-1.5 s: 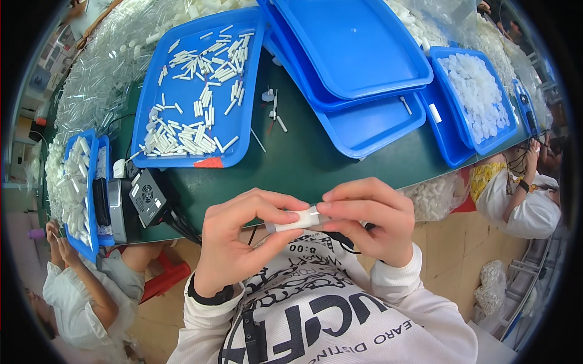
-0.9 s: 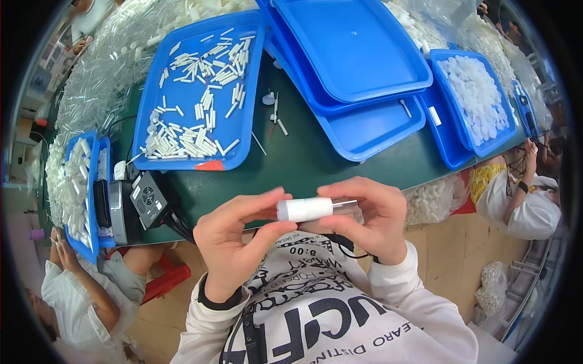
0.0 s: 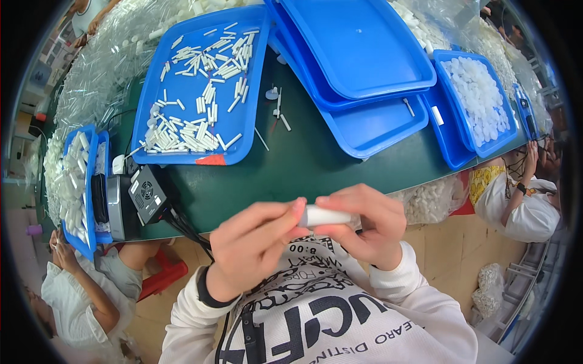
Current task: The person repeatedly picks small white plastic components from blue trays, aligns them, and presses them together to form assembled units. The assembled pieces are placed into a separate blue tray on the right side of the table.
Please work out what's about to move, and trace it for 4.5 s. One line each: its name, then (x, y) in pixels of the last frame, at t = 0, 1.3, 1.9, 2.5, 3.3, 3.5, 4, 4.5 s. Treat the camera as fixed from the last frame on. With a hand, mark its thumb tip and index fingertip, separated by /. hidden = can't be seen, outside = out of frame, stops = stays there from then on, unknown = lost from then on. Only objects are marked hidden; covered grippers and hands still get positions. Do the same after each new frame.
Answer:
white cylinder unit with clear sleeve: (324, 216) (319, 234) (300, 228) (300, 229) (303, 231) (304, 233) (303, 235) (295, 236)
left hand: (297, 227)/(305, 204) (295, 244)/(296, 217) (292, 230)/(304, 224) (293, 229)/(302, 227) (292, 232)/(304, 229) (294, 234)/(306, 227) (291, 234)/(300, 228) (289, 237)/(293, 236)
right hand: (322, 222)/(325, 197) (317, 241)/(318, 219) (304, 229)/(294, 252) (302, 230)/(291, 246) (301, 235)/(298, 239) (300, 239)/(306, 235) (298, 239)/(297, 245) (300, 237)/(287, 253)

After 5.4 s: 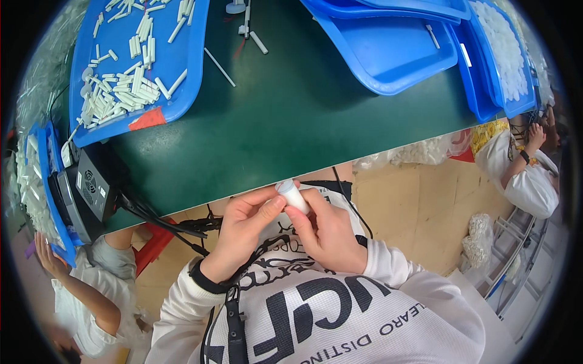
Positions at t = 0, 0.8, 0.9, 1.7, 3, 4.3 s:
white cylinder unit with clear sleeve: (293, 197) (302, 218) (302, 219) (457, 162) hidden hidden
left hand: (278, 198)/(294, 188) (288, 232)/(279, 196) (289, 235)/(279, 201) (214, 305)/(204, 227) (82, 109)/(78, 88) (57, 97)/(43, 69)
right hand: (289, 211)/(296, 206) (340, 230)/(346, 207) (341, 231)/(347, 210) (464, 172)/(461, 169) (311, 110)/(320, 78) outside

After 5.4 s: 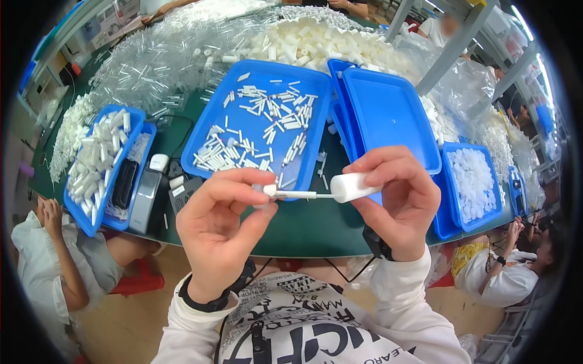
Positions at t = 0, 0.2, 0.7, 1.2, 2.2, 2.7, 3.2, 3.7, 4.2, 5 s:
thin white rod with translucent cap: (293, 194) (306, 207) (314, 231) (282, 225) (249, 235) hidden hidden hidden hidden (294, 250)
white foam cylinder: (355, 186) (363, 204) (366, 225) (328, 222) (269, 227) (219, 216) (176, 223) (222, 227) (276, 243) (315, 253)
clear plastic tube: hidden hidden hidden hidden hidden hidden hidden (268, 219) (314, 236) (320, 253)
left hand: (269, 213)/(261, 197) (281, 222)/(278, 213) (287, 239)/(291, 238) (268, 235)/(260, 214) (248, 237)/(239, 225) (215, 231)/(202, 216) (178, 232)/(164, 216) (223, 242)/(208, 228) (272, 257)/(266, 244) (289, 257)/(290, 243)
right hand: (356, 201)/(369, 178) (362, 218)/(376, 201) (366, 239)/(379, 218) (330, 234)/(337, 209) (277, 224)/(275, 214) (227, 185)/(244, 187) (199, 97)/(199, 88) (258, 232)/(250, 202) (300, 252)/(300, 227) (307, 261)/(308, 237)

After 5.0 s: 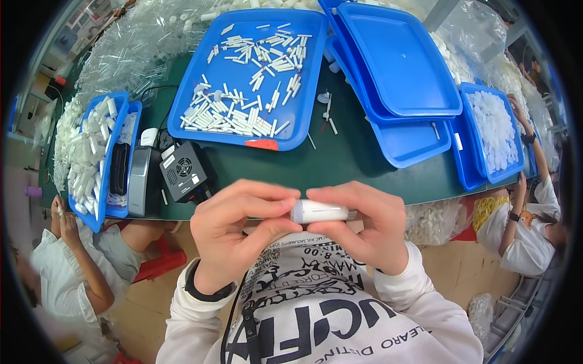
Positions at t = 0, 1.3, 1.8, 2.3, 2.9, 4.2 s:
thin white rod with translucent cap: (297, 211) (314, 236) (317, 230) (322, 257) (326, 250) (332, 224)
white foam cylinder: (323, 212) (337, 237) (336, 235) (337, 260) (347, 251) (351, 231)
clear plastic tube: (330, 212) (340, 237) (338, 235) (338, 260) (351, 251) (353, 231)
left hand: (293, 219)/(291, 203) (302, 241)/(308, 240) (312, 241)/(308, 223) (316, 264)/(316, 256) (317, 257)/(320, 248) (325, 234)/(325, 210)
right hand: (315, 223)/(314, 193) (330, 241)/(331, 223) (332, 243)/(336, 230) (343, 259)/(345, 262) (341, 263)/(346, 238) (346, 240)/(354, 212)

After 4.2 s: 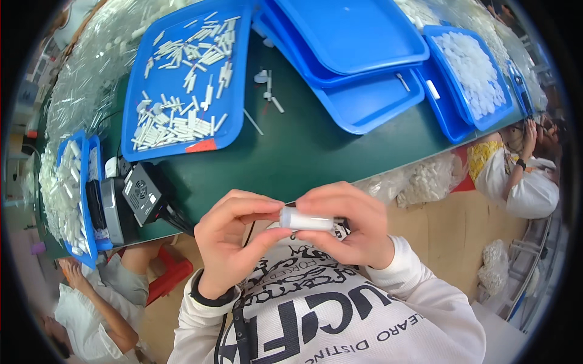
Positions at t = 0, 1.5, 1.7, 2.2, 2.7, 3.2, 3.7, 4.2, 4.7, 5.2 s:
thin white rod with translucent cap: (286, 217) (383, 201) (382, 200) (382, 200) (386, 198) hidden hidden hidden hidden hidden
white foam cylinder: (311, 221) (398, 204) (397, 204) (396, 204) (399, 203) (476, 148) hidden hidden hidden hidden
clear plastic tube: (312, 221) (399, 205) (398, 204) (397, 204) (399, 203) (476, 148) hidden hidden hidden hidden
left hand: (283, 229)/(274, 204) (383, 211)/(385, 195) (381, 211)/(383, 194) (375, 213)/(381, 196) (386, 219)/(393, 187) (297, 191)/(295, 157) (206, 186)/(198, 149) (176, 133)/(166, 114) (177, 123)/(174, 103) (168, 121)/(166, 112)
right hand: (309, 231)/(306, 201) (409, 212)/(409, 205) (410, 210)/(409, 203) (412, 210)/(409, 202) (414, 209)/(414, 203) (476, 163)/(473, 168) (417, 196)/(422, 205) (238, 62)/(224, 66) outside outside

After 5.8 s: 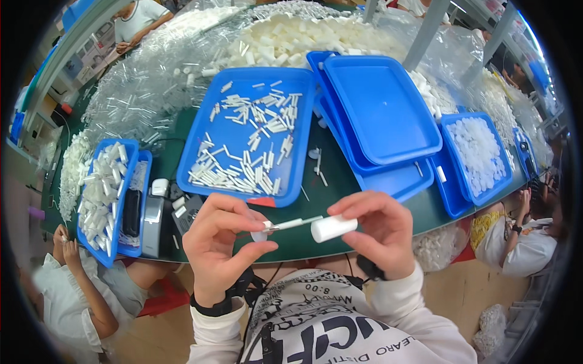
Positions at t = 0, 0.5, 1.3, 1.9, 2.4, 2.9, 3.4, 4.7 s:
thin white rod with translucent cap: (284, 226) (315, 245) (289, 241) hidden hidden hidden hidden (301, 223)
white foam cylinder: (333, 227) (351, 238) (309, 238) (202, 247) (194, 235) (272, 241) (305, 240) (318, 227)
clear plastic tube: hidden hidden hidden hidden (165, 96) (313, 232) (334, 235) (322, 229)
left hand: (274, 245)/(258, 223) (299, 255)/(299, 247) (288, 251)/(279, 241) (200, 259)/(184, 247) (195, 245)/(180, 231) (276, 253)/(261, 245) (295, 251)/(293, 242) (304, 238)/(302, 214)
right hand: (346, 239)/(346, 214) (362, 250)/(366, 235) (320, 247)/(319, 225) (182, 131)/(170, 127) (167, 107)/(164, 94) (324, 242)/(321, 226) (333, 245)/(330, 227) (316, 237)/(320, 214)

